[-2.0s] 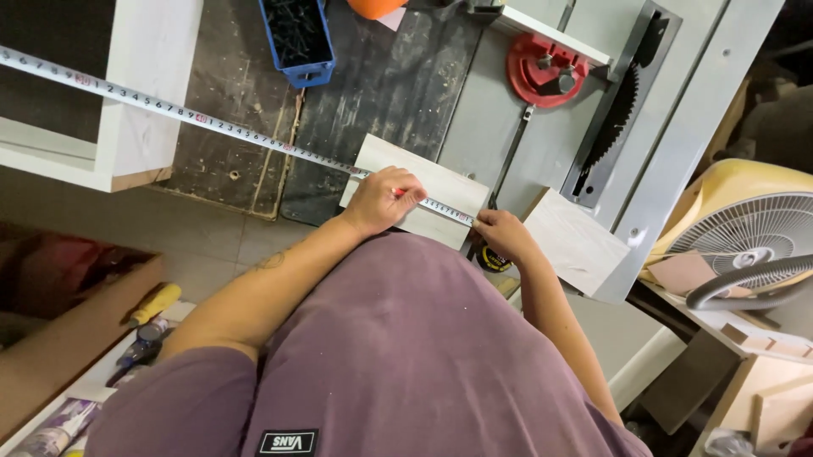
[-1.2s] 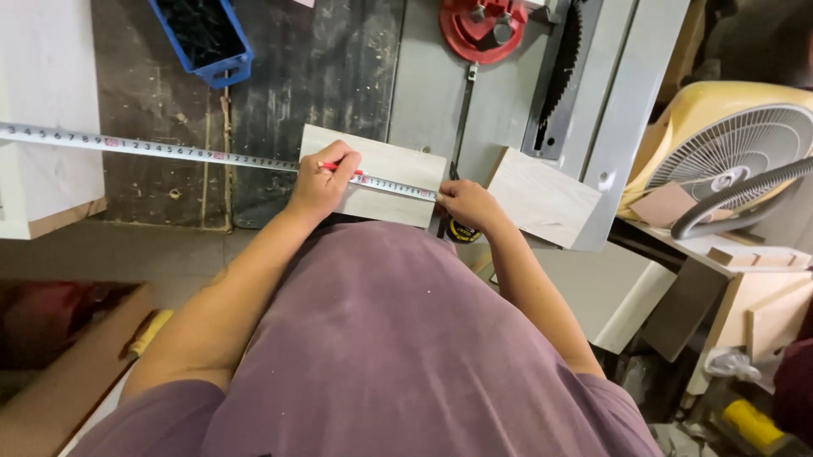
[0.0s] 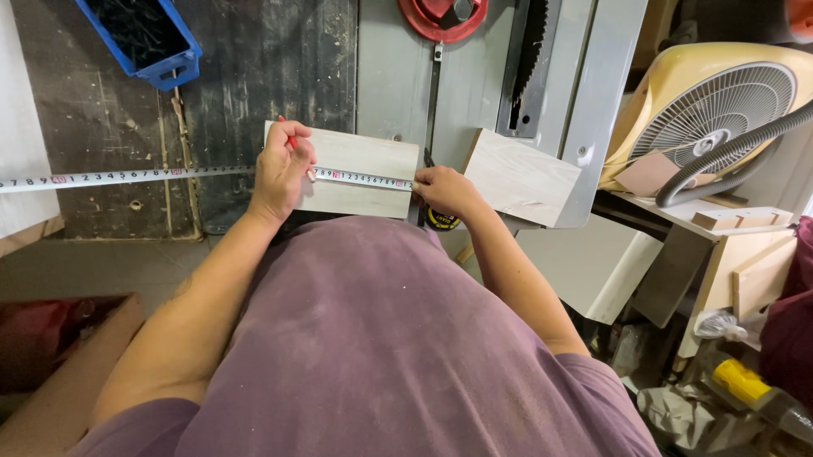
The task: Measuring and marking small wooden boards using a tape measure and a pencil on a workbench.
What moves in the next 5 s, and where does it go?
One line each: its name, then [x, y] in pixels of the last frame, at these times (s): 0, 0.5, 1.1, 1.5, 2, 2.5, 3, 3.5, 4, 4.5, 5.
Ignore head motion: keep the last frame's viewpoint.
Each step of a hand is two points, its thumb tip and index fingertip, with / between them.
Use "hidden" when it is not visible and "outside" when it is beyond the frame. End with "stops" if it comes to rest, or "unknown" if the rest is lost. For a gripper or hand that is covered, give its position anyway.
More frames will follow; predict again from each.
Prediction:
red pencil: [295, 147] [306, 160] [304, 159] [301, 159] [305, 162] [309, 166] stops
left hand: [305, 146]/[309, 135] [324, 158]/[314, 151] [322, 155]/[315, 153] [318, 149]/[318, 151] [326, 163]/[326, 162] [327, 167]/[328, 168] stops

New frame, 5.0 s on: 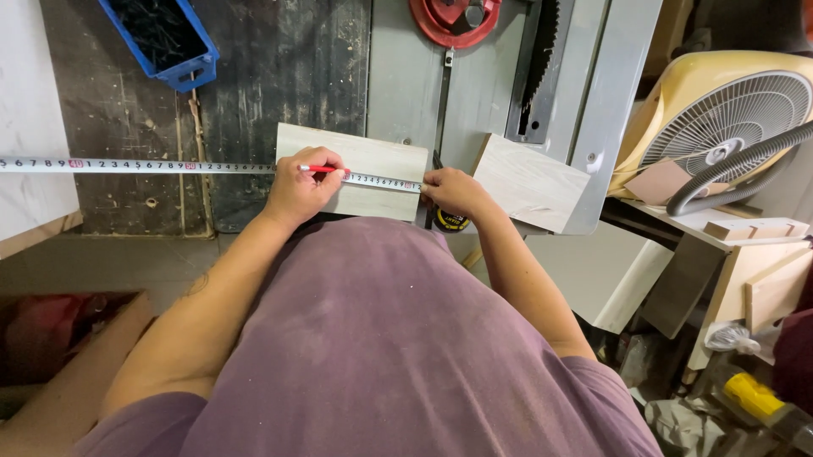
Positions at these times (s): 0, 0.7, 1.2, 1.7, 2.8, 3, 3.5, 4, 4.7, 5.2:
red pencil: [321, 169] [326, 170] [327, 170] [326, 170] [328, 169] [328, 169] [327, 169] [327, 168] [328, 170] [285, 153]
left hand: [341, 170]/[340, 171] [347, 171]/[344, 170] [347, 170]/[346, 170] [347, 169]/[346, 170] [348, 170]/[347, 169] [349, 169]/[346, 169] [349, 170]/[346, 170] [350, 169]/[346, 169] [348, 169]/[346, 169] [308, 163]/[300, 158]

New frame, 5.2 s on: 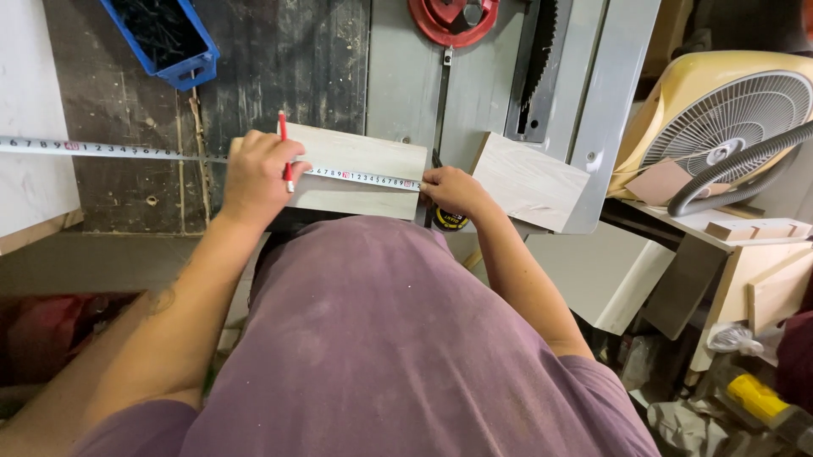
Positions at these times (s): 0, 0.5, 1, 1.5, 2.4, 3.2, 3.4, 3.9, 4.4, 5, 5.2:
yellow and black tape measure: [451, 217] [441, 232] [438, 236] [435, 234] [430, 226] [348, 118] [330, 74] [319, 61] stops
red pencil: [286, 151] [278, 186] [332, 215] [326, 210] [285, 183] [322, 110] [297, 67] [288, 56] [251, 94] [316, 192] [329, 201]
squarish pale board with dark grain: hidden hidden hidden hidden hidden outside outside outside outside [368, 168] [374, 170]
left hand: [309, 161]/[300, 156] [301, 193]/[279, 205] [329, 232]/[328, 230] [333, 218]/[327, 224] [308, 198]/[299, 197] [358, 126]/[334, 98] [328, 75]/[308, 51] [318, 65]/[296, 35] [281, 99]/[268, 83] [334, 199]/[331, 189] [345, 209]/[341, 196]
right hand: [418, 187]/[422, 199] [413, 203]/[412, 207] [402, 218]/[397, 214] [401, 216]/[398, 215] [398, 206]/[400, 208] [336, 77]/[359, 96] outside outside outside [390, 231]/[414, 177] [391, 223]/[382, 171]

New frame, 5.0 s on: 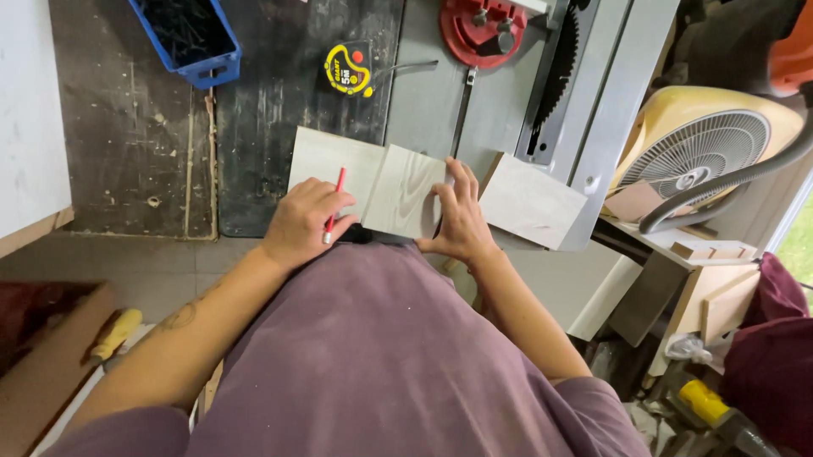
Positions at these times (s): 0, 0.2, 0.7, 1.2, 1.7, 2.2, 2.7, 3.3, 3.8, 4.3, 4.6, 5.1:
red pencil: [335, 204] [346, 213] [347, 219] [346, 219] [349, 217] [349, 217] [348, 216] [347, 220] [361, 210] [336, 237] [341, 228] [367, 130]
left hand: [353, 213]/[351, 203] [362, 223]/[359, 209] [363, 215]/[358, 215] [363, 216]/[359, 214] [359, 215]/[360, 214] [359, 215]/[358, 215] [355, 215]/[357, 213] [365, 217]/[370, 200] [371, 205]/[362, 209] [352, 230]/[341, 235] [358, 225]/[348, 227] [380, 136]/[374, 139]
right hand: [404, 246]/[432, 194] [402, 236]/[401, 187] [399, 226]/[389, 202] stops

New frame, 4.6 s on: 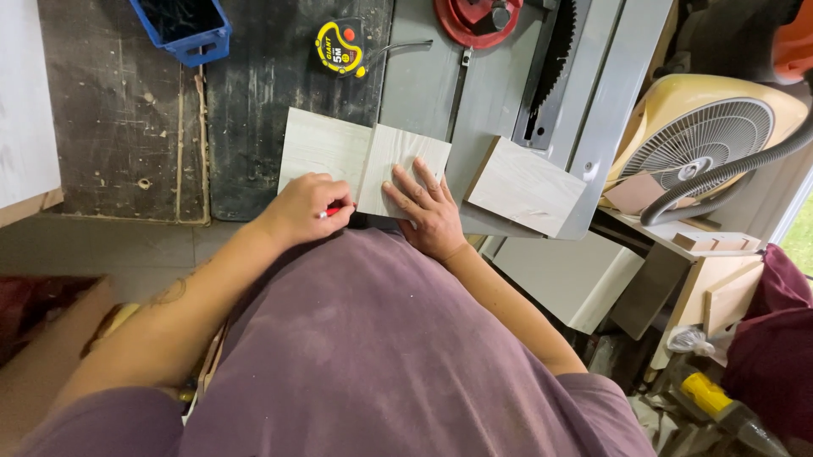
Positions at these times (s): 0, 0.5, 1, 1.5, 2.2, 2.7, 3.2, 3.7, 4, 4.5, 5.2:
yellow and black tape measure: [340, 47] [340, 47] [340, 47] [340, 47] [340, 47] [344, 64] [400, 238] [372, 243] [382, 242] [382, 228] [446, 231]
red pencil: [334, 211] [359, 110] [212, 113] [208, 119] stops
squarish pale board with dark grain: [403, 173] [402, 173] [431, 127] [459, 86] stops
left hand: [352, 208]/[341, 210] [373, 117]/[367, 119] [226, 121]/[201, 131] [281, 171]/[256, 147] [296, 166]/[280, 146] [359, 84]/[349, 16] [403, 274]/[380, 213] [366, 243]/[350, 236] [367, 254]/[364, 228] [364, 230]/[356, 214] [287, 216]/[279, 212]
right hand: [394, 212]/[383, 187] [399, 214]/[385, 185] [419, 176]/[453, 108] [448, 131]/[476, 92] [428, 206]/[433, 194] [442, 212]/[443, 210] [394, 272]/[381, 204] [358, 266]/[354, 232] [374, 215]/[365, 227] [371, 231]/[365, 202] [425, 222]/[424, 217]

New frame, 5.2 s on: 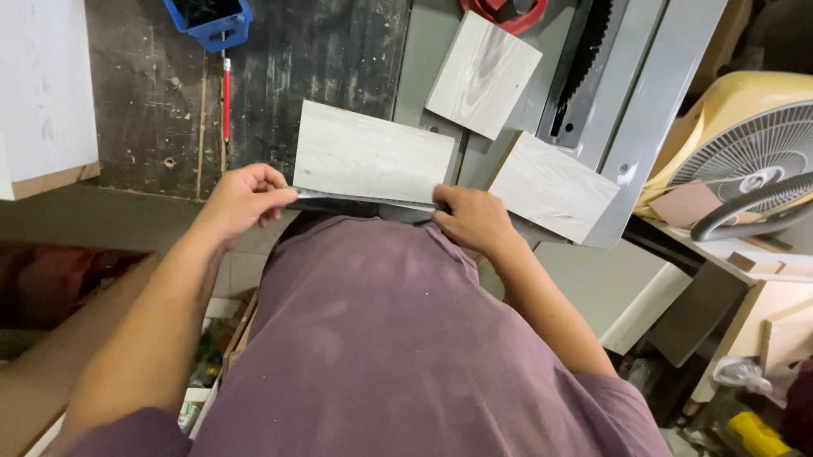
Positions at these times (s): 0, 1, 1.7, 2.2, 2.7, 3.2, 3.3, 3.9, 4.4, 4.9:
yellow and black tape measure: [455, 223] [458, 235] [468, 195] [468, 186] [458, 207] [389, 191] [388, 176] [322, 179] [266, 146] [266, 140]
left hand: [294, 196]/[287, 192] [299, 187]/[293, 184] [308, 119]/[301, 122] [309, 120]/[300, 124] [308, 122]/[294, 114] [401, 177]/[385, 126] [418, 185]/[411, 133] [357, 158]/[348, 164] [307, 121]/[311, 120] [305, 120]/[306, 120]
right hand: [435, 213]/[436, 208] [426, 204]/[436, 218] [443, 156]/[453, 171] [444, 147]/[453, 155] [434, 171]/[441, 177] [415, 159]/[401, 160] [406, 162]/[393, 163] [410, 200]/[405, 187] [417, 210]/[407, 191] [416, 209]/[403, 190]

